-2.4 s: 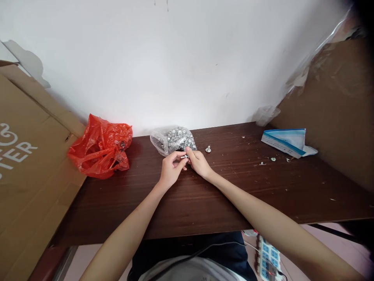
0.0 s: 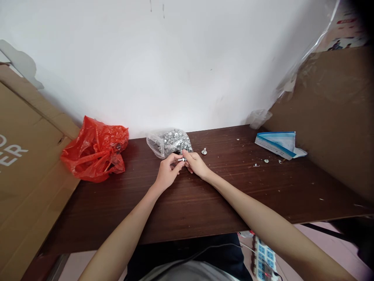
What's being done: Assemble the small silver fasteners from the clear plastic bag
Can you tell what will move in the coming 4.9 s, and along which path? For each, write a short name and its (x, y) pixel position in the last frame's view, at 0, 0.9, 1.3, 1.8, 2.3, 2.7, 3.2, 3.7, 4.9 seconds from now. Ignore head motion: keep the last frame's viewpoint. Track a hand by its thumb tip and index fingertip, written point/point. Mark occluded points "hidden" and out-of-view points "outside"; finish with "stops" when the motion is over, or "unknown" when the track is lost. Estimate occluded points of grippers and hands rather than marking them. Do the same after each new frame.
right hand: (182, 149)/(189, 165) (182, 150)/(188, 165) (181, 150)/(187, 165) (181, 149)/(187, 165) (180, 153)/(185, 163) (181, 155)/(185, 159) (184, 155)/(183, 151) (182, 159)/(181, 156) (183, 159)/(184, 157)

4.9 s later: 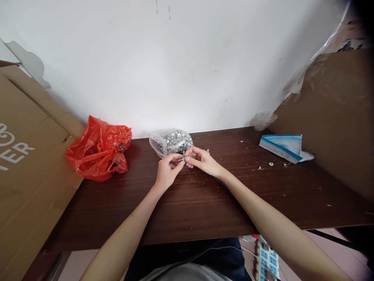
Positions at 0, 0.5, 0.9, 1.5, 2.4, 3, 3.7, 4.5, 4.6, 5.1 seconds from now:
right hand: (185, 160)/(186, 158) (187, 154)/(190, 166) (185, 154)/(192, 169) (183, 159)/(188, 169) (185, 155)/(188, 169) (182, 164)/(181, 160) (204, 136)/(202, 149) (200, 142)/(205, 152) (191, 149)/(196, 158) (185, 158)/(189, 167)

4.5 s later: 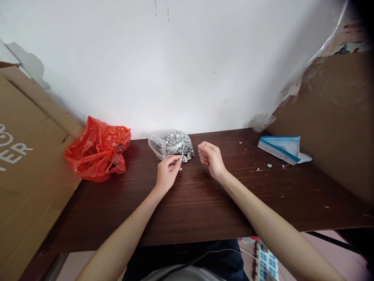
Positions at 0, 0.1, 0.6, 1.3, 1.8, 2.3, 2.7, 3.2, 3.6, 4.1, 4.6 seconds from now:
left hand: (182, 161)/(184, 157) (181, 161)/(183, 156) (180, 159)/(180, 153) (182, 160)/(181, 162) (182, 159)/(181, 163) (183, 162)/(183, 164) (182, 163)/(183, 161) (183, 167)/(187, 164) (181, 166)/(186, 161) (189, 170)/(194, 157) unknown
right hand: (198, 143)/(203, 153) (189, 150)/(195, 159) (184, 159)/(188, 168) (184, 162)/(187, 164) (184, 159)/(188, 167) (183, 157)/(188, 169) (182, 161)/(184, 163) (187, 161)/(186, 162) (187, 162)/(186, 165) (183, 164)/(181, 165) unknown

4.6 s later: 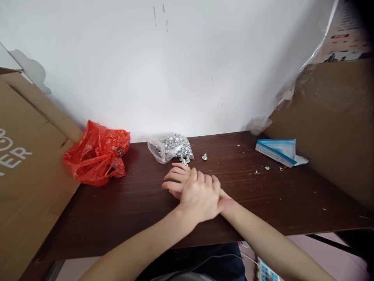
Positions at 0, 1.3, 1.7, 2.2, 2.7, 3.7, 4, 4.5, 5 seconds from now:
small silver fastener: (205, 157) (204, 157) (200, 156) (187, 162) (189, 165) (184, 166) stops

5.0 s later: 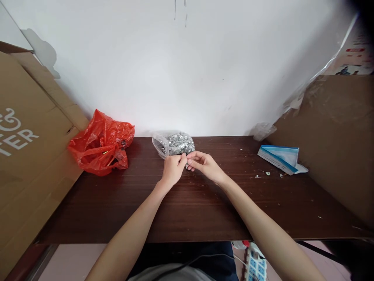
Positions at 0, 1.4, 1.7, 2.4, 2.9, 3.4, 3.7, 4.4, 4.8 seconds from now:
left hand: (185, 154)/(182, 169) (191, 158)/(190, 169) (188, 158)/(187, 167) stops
right hand: (187, 162)/(187, 159) (190, 164)/(191, 158) (188, 162)/(188, 158) (190, 156)/(193, 171) (189, 158)/(191, 166) (190, 157)/(191, 164) (189, 159)/(190, 162) (190, 161)/(190, 157) (190, 160)/(189, 155)

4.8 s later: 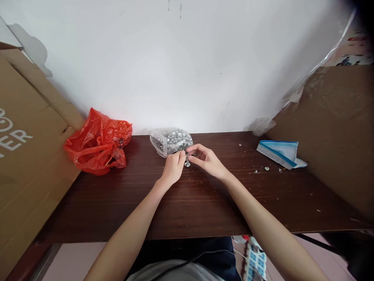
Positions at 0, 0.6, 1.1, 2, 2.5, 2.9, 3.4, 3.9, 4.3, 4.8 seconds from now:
left hand: (184, 151)/(183, 163) (184, 152)/(181, 163) (184, 152)/(181, 162) (186, 156)/(183, 154) (188, 153)/(188, 151) (190, 154)/(190, 151) (191, 157)/(190, 154) (193, 158)/(190, 156) (188, 158)/(189, 157) (188, 159)/(188, 158)
right hand: (188, 157)/(187, 153) (188, 159)/(187, 155) (186, 158)/(187, 155) (190, 153)/(189, 154) (189, 154)/(188, 153) (190, 154)/(190, 151) (191, 153)/(190, 153) (191, 154)/(189, 153) (187, 156)/(194, 160) (188, 157)/(192, 157)

